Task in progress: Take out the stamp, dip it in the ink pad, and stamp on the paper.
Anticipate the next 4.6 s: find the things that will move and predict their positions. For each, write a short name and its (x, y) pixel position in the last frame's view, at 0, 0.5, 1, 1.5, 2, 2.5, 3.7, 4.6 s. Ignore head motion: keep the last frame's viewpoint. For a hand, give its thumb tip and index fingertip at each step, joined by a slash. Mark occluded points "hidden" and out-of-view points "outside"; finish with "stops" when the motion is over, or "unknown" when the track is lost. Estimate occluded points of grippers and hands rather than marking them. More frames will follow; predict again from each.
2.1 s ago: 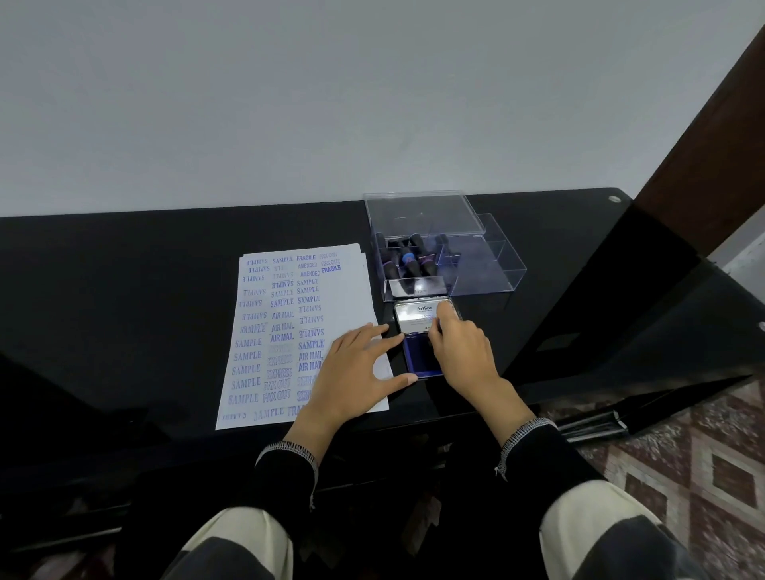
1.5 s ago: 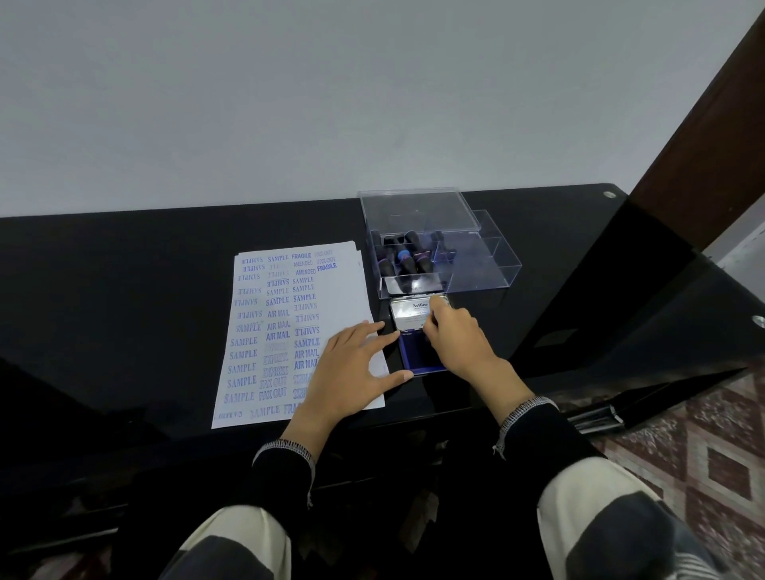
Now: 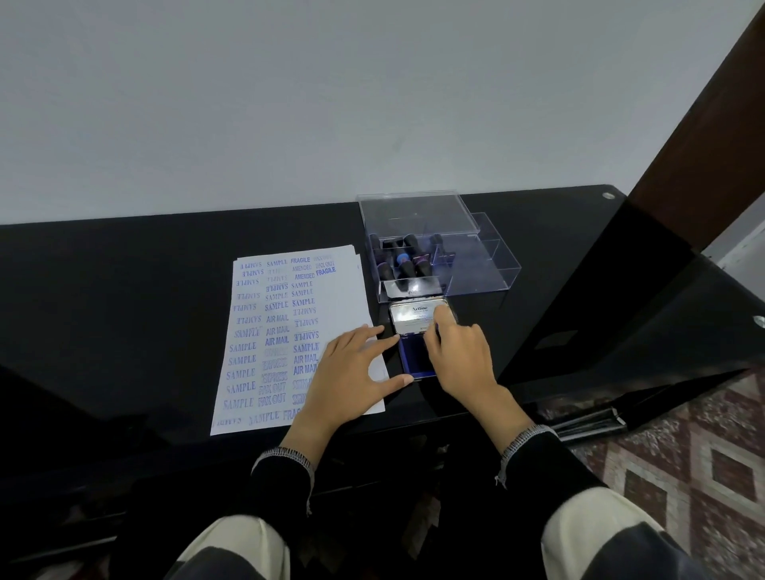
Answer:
left hand: (410, 372)/(397, 330) (410, 372)/(398, 330) (410, 372)/(398, 330) (361, 322)/(369, 324) (311, 330)/(265, 312) stops

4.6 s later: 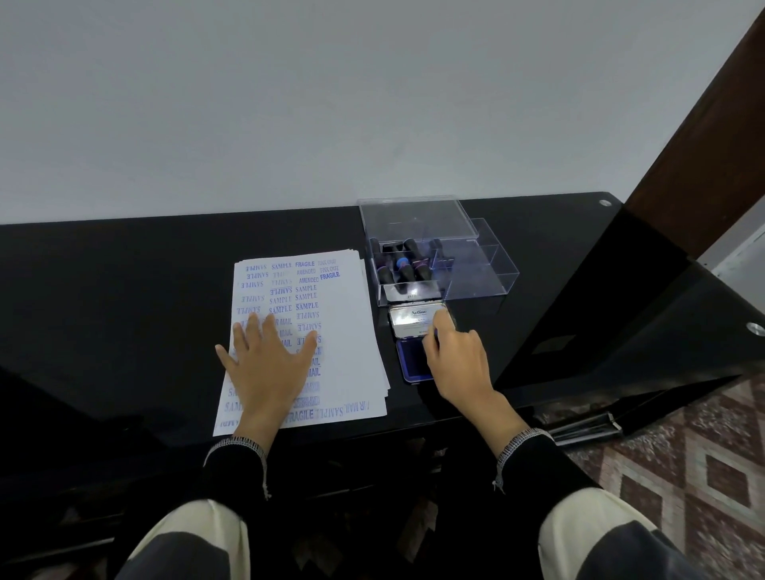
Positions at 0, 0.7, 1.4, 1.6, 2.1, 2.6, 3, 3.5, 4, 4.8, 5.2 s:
black rubber stamp with blue top: (435, 337) (423, 309) (359, 310) (360, 305) (338, 254) (337, 269) (332, 271) (329, 274) stops
left hand: (311, 333)/(265, 315) (308, 332)/(265, 314) (265, 337)/(251, 326) (264, 336)/(249, 322) (292, 307)/(291, 287) (304, 296)/(303, 276) (308, 298)/(308, 276) (308, 300)/(313, 278) (308, 298)/(316, 278) (288, 300)/(289, 286) (270, 307)/(265, 292)
right hand: (433, 330)/(435, 335) (428, 304)/(423, 306) (356, 307)/(355, 303) (357, 299)/(362, 304) (336, 246)/(337, 244) (333, 257)/(335, 256) (325, 261)/(333, 261) (320, 265)/(328, 264) (319, 267)/(328, 266) (322, 269)/(331, 269) (325, 271)/(330, 268)

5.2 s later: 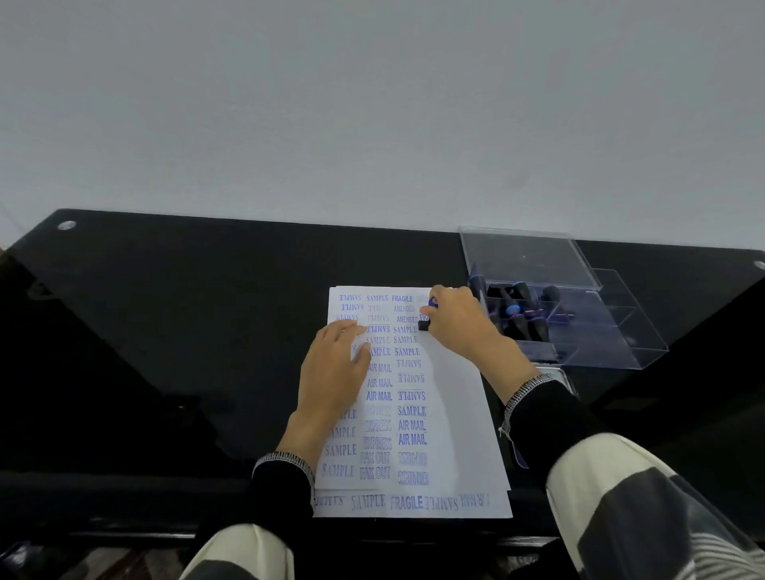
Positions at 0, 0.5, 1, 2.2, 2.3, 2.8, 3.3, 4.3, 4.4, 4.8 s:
left hand: (365, 341)/(360, 323) (366, 341)/(359, 322) (366, 341)/(359, 321) (367, 341)/(360, 322) (367, 341)/(360, 322) (367, 342)/(360, 323) (367, 341)/(360, 321) (395, 348)/(353, 301) (397, 348)/(351, 301) (370, 335)/(316, 309)

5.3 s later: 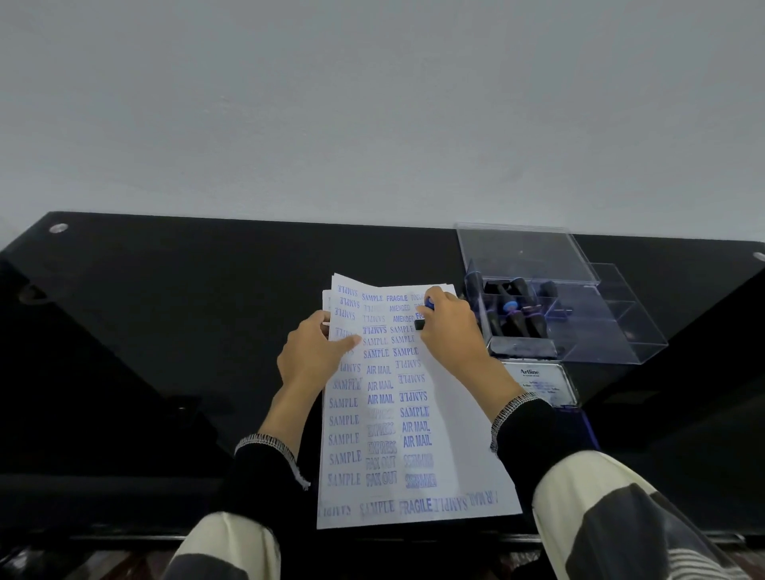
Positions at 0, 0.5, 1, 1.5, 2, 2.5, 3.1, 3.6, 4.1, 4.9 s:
black rubber stamp with blue top: (424, 315) (425, 316) (423, 315) (424, 313) (427, 313) (475, 284) (528, 305) (588, 412) (573, 408) (570, 410)
left hand: (356, 334)/(337, 324) (357, 334)/(337, 317) (357, 334)/(325, 294) (357, 333)/(325, 293) (357, 333)/(324, 296) (355, 331)/(325, 294) (352, 335)/(337, 306) (505, 418)/(492, 393) (554, 484)/(517, 396) (551, 473)/(518, 396)
right hand: (427, 312)/(428, 305) (431, 316)/(429, 309) (427, 311)/(428, 307) (425, 307)/(428, 303) (431, 306)/(433, 308) (489, 271)/(481, 277) (532, 289)/(520, 302) (598, 397)/(589, 406) (569, 406)/(574, 410) (567, 412)/(568, 412)

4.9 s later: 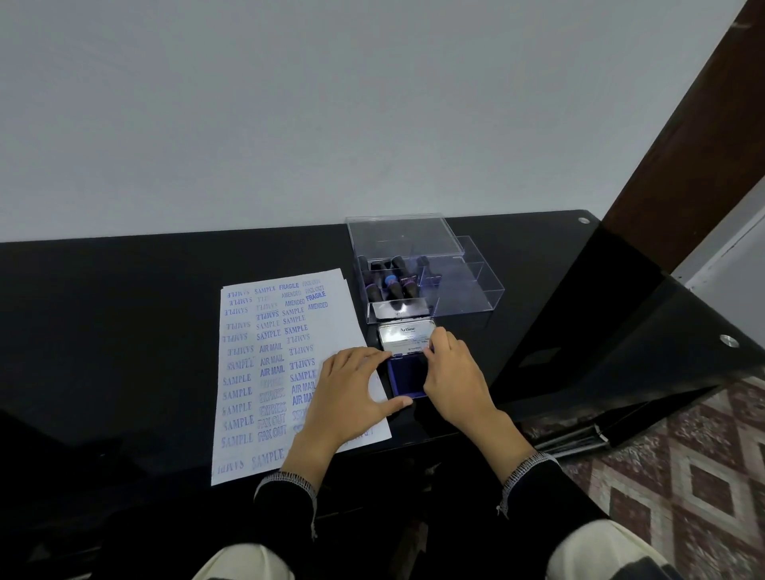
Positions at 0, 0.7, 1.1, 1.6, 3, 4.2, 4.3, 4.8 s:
black rubber stamp with blue top: (430, 348) (430, 350) (428, 343) (426, 342) (428, 340) (331, 309) (330, 311) (320, 297)
left hand: (413, 395)/(392, 346) (412, 395)/(391, 346) (412, 394)/(391, 346) (411, 394)/(390, 345) (413, 394)/(392, 346) (263, 329)/(259, 314) (274, 336)/(252, 316) (278, 341)/(274, 313)
right hand: (428, 350)/(429, 350) (427, 351)/(432, 355) (426, 346)/(430, 347) (424, 343)/(428, 344) (423, 340)/(429, 343) (328, 295)/(334, 307) (326, 298)/(332, 307) (314, 287)/(324, 290)

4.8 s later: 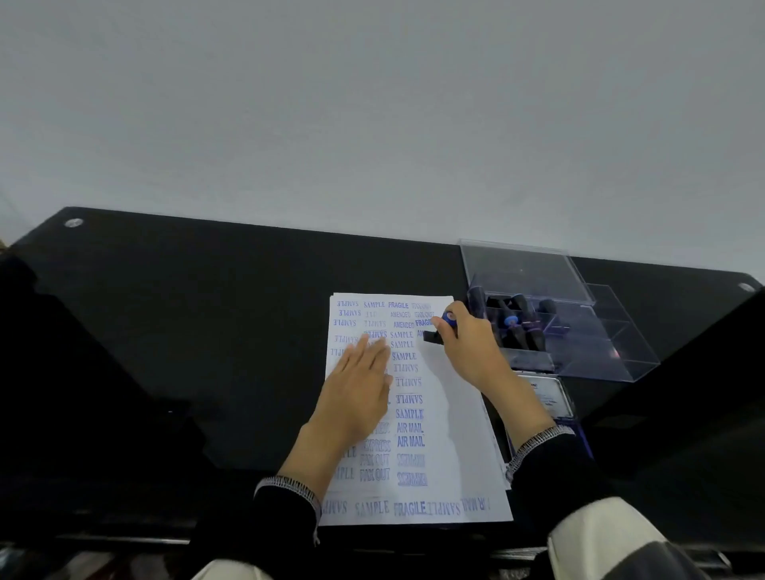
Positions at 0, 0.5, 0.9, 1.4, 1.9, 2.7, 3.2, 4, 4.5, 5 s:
black rubber stamp with blue top: (439, 329) (435, 329) (433, 330) (432, 330) (430, 331) (428, 335) stops
left hand: (390, 368)/(387, 335) (427, 379)/(411, 325) (427, 379)/(415, 327) (427, 377)/(416, 328) (427, 378)/(418, 328) (426, 378)/(416, 330) (427, 378)/(416, 336) (425, 376)/(412, 334) (401, 360)/(386, 332) (401, 361)/(386, 332)
right hand: (435, 317)/(443, 321) (427, 317)/(437, 316) (427, 319)/(436, 318) (426, 319)/(434, 317) (425, 319)/(433, 318) (427, 315)/(422, 328) (421, 328)/(425, 331) stops

